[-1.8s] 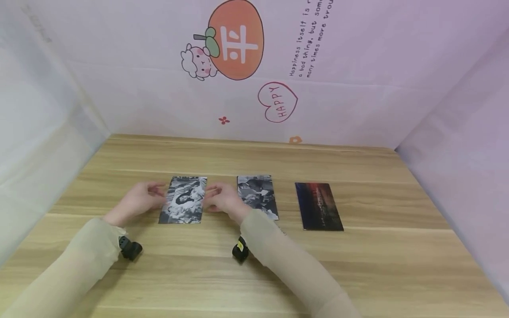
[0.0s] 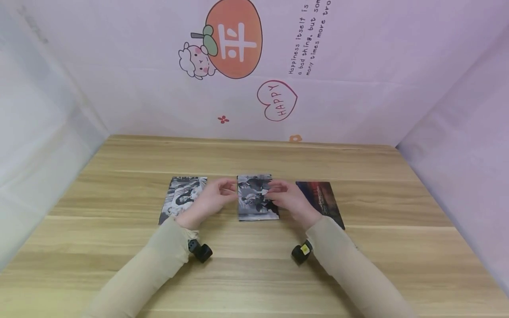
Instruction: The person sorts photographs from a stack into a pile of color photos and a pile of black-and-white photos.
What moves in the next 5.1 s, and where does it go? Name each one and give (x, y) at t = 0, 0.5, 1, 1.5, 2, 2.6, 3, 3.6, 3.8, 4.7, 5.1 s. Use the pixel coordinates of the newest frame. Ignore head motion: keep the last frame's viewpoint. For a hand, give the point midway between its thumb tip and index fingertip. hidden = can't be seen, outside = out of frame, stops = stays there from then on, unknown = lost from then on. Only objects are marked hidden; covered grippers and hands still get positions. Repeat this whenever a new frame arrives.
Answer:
black-and-white photo with mottled gray figures: (258, 197) (258, 197) (258, 197) (257, 196) (257, 196) (257, 199) (255, 201) (243, 201) (238, 199) (194, 197) (186, 198)
left hand: (243, 189) (246, 190) (245, 190) (245, 191) (245, 190) (243, 195) (241, 196) (229, 195) (223, 193) (180, 194) (174, 194)
right hand: (272, 190) (279, 189) (280, 190) (280, 189) (280, 188) (280, 191) (278, 193) (266, 193) (261, 191) (218, 189) (210, 189)

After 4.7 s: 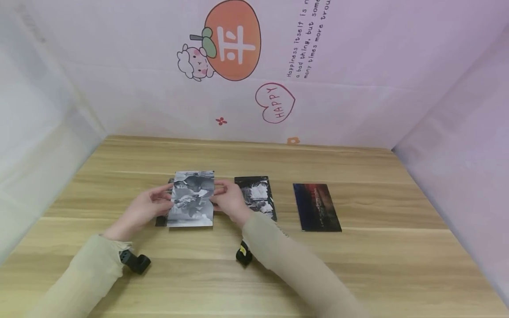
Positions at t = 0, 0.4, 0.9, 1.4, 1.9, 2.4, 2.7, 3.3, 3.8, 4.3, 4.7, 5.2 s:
black-and-white photo with mottled gray figures: (192, 199) (184, 199) stops
left hand: (178, 195) (172, 196) (171, 196) (173, 196) (172, 198) (173, 195) (180, 192) (198, 190) (220, 191) (238, 195) (245, 196) (245, 195)
right hand: (216, 191) (207, 190) (205, 193) (205, 193) (206, 193) (206, 191) (207, 188) (223, 187) (244, 190) (264, 190) (274, 190) (278, 192)

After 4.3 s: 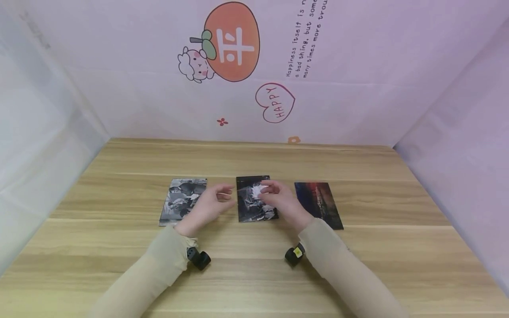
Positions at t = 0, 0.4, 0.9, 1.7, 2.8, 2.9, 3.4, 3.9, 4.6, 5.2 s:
dark black-and-white photo with a bright white patch: (257, 198) (257, 198) (257, 198) (257, 198) (256, 198) (254, 197) (247, 196) (237, 198) (215, 197) (196, 197)
left hand: (239, 195) (246, 195) (246, 195) (246, 195) (241, 194) (241, 194) (232, 193) (223, 193) (201, 193) (182, 191)
right hand: (265, 189) (276, 189) (279, 191) (277, 192) (277, 188) (276, 188) (269, 188) (260, 190) (239, 188) (220, 191)

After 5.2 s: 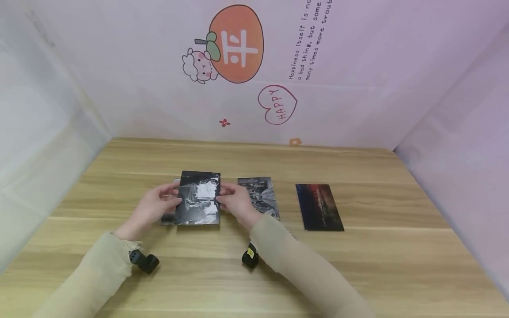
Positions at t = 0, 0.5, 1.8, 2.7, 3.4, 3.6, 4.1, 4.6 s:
dark black-and-white photo with a bright white patch: (198, 197) (190, 199) stops
left hand: (184, 191) (177, 195) (177, 196) (176, 194) (198, 190) (208, 190) (227, 193) (243, 194)
right hand: (222, 191) (214, 192) (211, 195) (211, 193) (227, 189) (236, 189) (262, 189) (277, 187)

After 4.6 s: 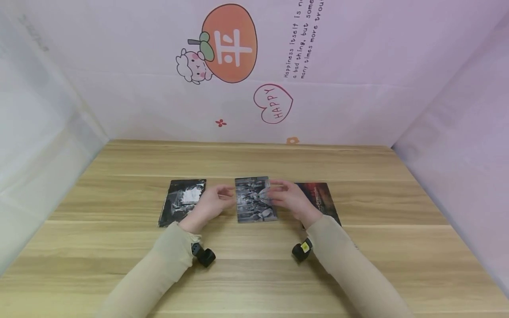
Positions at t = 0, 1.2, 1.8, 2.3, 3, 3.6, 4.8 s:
black-and-white photo of a group of people: (255, 199) (256, 199) (256, 198) (257, 196) (257, 195) (254, 196) (213, 194)
left hand: (240, 194) (243, 194) (243, 193) (245, 192) (244, 194) (241, 194) (199, 190)
right hand: (274, 187) (277, 190) (277, 189) (279, 188) (277, 187) (275, 188) (238, 187)

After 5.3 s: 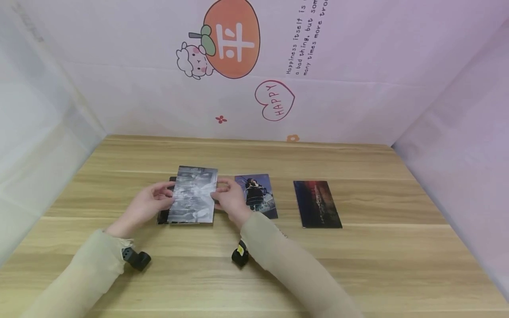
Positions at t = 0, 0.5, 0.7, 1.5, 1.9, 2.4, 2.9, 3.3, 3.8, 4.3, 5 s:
black-and-white photo of a group of people: (193, 194) (185, 195) (183, 196) stops
left hand: (180, 191) (173, 193) (172, 194) (172, 199) (173, 199) (175, 192) (190, 190) (207, 188) (227, 189) (243, 192) (245, 192)
right hand: (218, 187) (208, 189) (207, 189) (206, 192) (206, 192) (207, 190) (220, 185) (237, 183) (257, 185) (274, 185) (278, 186)

